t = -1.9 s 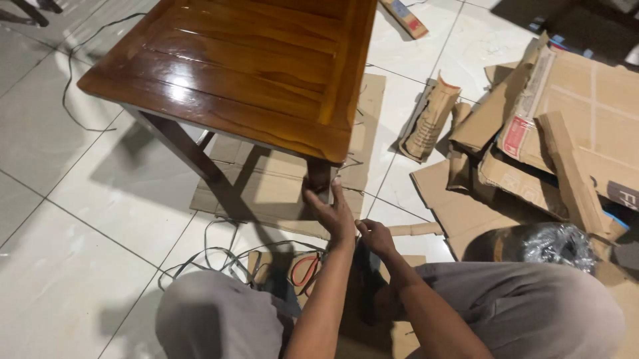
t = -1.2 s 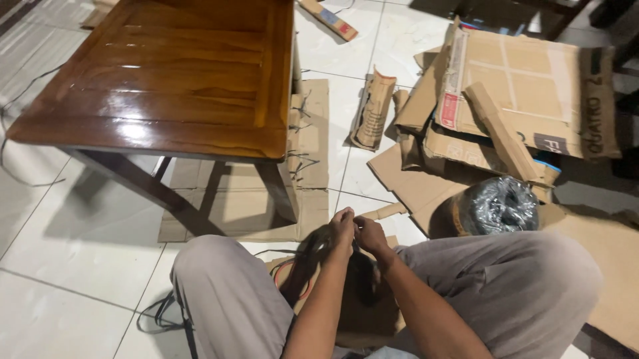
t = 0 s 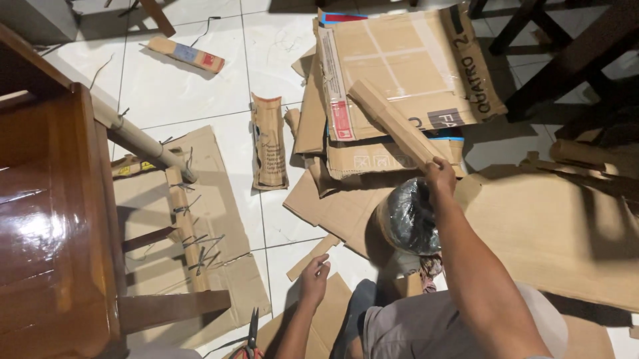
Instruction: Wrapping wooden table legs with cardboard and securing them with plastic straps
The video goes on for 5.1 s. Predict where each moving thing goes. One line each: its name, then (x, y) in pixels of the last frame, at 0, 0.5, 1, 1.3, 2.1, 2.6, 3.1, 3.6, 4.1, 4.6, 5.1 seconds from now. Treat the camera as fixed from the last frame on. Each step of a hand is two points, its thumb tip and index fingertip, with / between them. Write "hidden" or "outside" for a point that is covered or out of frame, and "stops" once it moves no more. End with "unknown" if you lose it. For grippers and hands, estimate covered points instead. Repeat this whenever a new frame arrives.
long folded cardboard strip: (398, 127) (368, 124) (247, 225) (244, 252) (190, 287) (193, 280) (186, 283) (187, 283) (184, 286) (182, 286) (182, 300)
left hand: (327, 266)/(328, 258) (319, 261)/(321, 253) (245, 234)/(233, 225) (239, 265)/(231, 260) (177, 312)/(163, 304) (204, 284)/(174, 280) (196, 274)/(155, 271) (199, 276)/(170, 266) (197, 280)/(170, 270) (198, 280)/(158, 269) (207, 294)/(148, 294)
right hand: (430, 165)/(435, 160) (385, 170)/(394, 166) (286, 291)/(289, 264) (272, 297)/(272, 269) (188, 311)/(195, 274) (192, 303)/(187, 268) (194, 298)/(194, 281) (192, 301)/(196, 287) (196, 303)/(199, 279) (203, 305)/(209, 263) (229, 311)/(236, 275)

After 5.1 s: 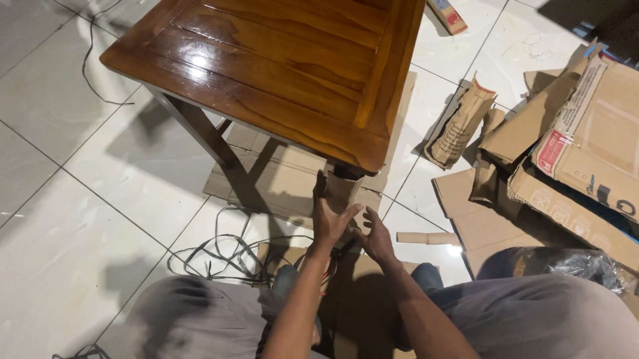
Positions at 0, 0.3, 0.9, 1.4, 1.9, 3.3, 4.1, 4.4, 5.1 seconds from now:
long folded cardboard strip: (339, 195) (323, 192) stops
left hand: (365, 205)/(324, 172) (313, 205)/(307, 199) (265, 249)/(266, 244) (220, 291)/(218, 285) outside (244, 287)/(245, 283) (204, 313)/(205, 307) (152, 356)/outside (138, 355)/(137, 355)
right hand: (350, 231)/(368, 209) (360, 238)/(367, 227) (318, 248)/(321, 247) (256, 280)/(260, 279) (218, 335)/(229, 324) (226, 262)/(226, 264) (232, 275)/(238, 279) (214, 311)/(224, 303) (219, 305)/(232, 298)

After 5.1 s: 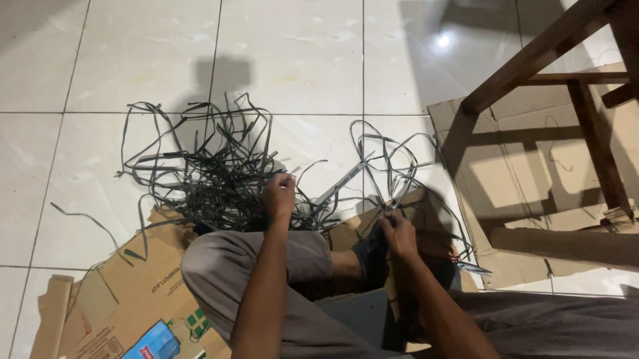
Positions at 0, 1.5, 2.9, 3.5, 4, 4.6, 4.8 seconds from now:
long folded cardboard strip: (566, 245) (566, 245) (566, 245) (566, 245) (588, 256) (628, 275) (625, 272)
short black plastic strap: (290, 176) (382, 155) (426, 189) (521, 262) (595, 310) outside outside
left hand: (293, 180)/(290, 179) (386, 163)/(384, 154) (409, 158)/(404, 158) (473, 183)/(460, 172) (599, 282)/(600, 226) outside/(603, 261) (633, 290)/(608, 257)
right hand: (377, 216)/(382, 219) (401, 211)/(404, 222) (436, 204)/(431, 207) (547, 255)/(542, 262) (613, 319)/(621, 316) outside outside

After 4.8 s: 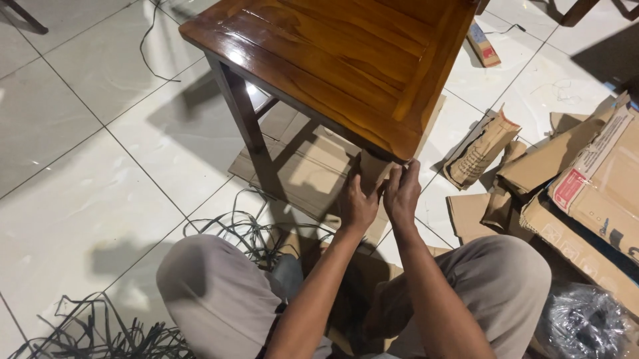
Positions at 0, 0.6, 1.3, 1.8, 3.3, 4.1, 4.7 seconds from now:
short black plastic strap: (386, 179) (361, 168) (357, 172) (353, 175) (371, 194) (366, 199) (364, 193)
left hand: (386, 182)/(365, 174) (371, 189)/(367, 190) (355, 174)/(361, 160) (354, 180)/(351, 180) (367, 192)/(370, 193) (367, 197)/(367, 201) (362, 202)/(364, 197)
right hand: (397, 167)/(397, 161) (372, 178)/(379, 165) (365, 181)/(366, 173) (366, 178)/(371, 167) (374, 194)/(373, 193) (363, 209)/(361, 211) (359, 186)/(363, 192)

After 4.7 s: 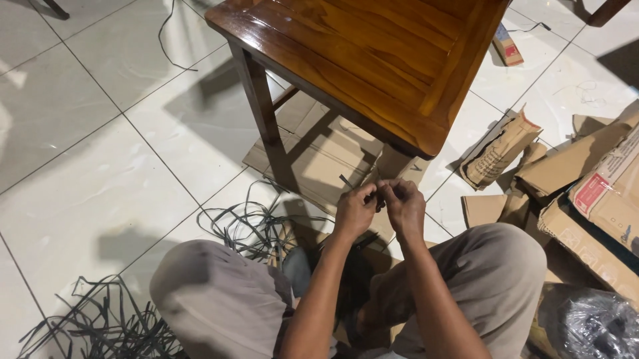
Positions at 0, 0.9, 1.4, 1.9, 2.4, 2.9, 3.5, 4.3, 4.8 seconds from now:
short black plastic strap: (379, 189) (383, 189) (383, 186) (383, 184) (382, 188) (384, 188) (384, 181) (390, 181) (395, 180)
left hand: (377, 199)/(379, 194) (374, 195)/(376, 194) (378, 184)/(378, 181) (381, 185)/(379, 179) (379, 194)/(380, 181) (374, 191)/(375, 187) (372, 179)/(367, 182) (378, 185)/(379, 192) (387, 187)/(391, 190)
right hand: (375, 183)/(379, 189) (384, 193)/(383, 185) (386, 187)/(386, 191) (386, 187)/(386, 189) (383, 190)/(383, 192) (383, 192)/(386, 189) (399, 186)/(399, 188) (403, 182)/(402, 184) (405, 177)/(403, 180)

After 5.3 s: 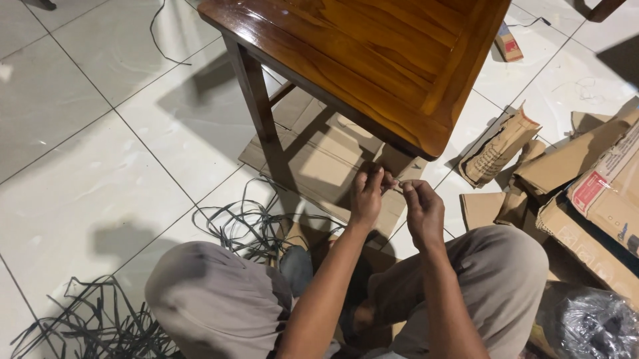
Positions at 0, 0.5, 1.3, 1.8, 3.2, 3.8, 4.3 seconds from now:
left hand: (380, 167)/(386, 175) (381, 170)/(385, 175) (392, 180)/(387, 178) (390, 176)/(389, 173) (390, 181)/(389, 175) (388, 189)/(386, 186) (380, 184)/(380, 184)
right hand: (406, 185)/(400, 185) (406, 189)/(401, 191) (401, 193)/(399, 181) (400, 197)/(395, 184) (398, 184)/(400, 182) (397, 188)/(392, 190) (397, 189)/(395, 189)

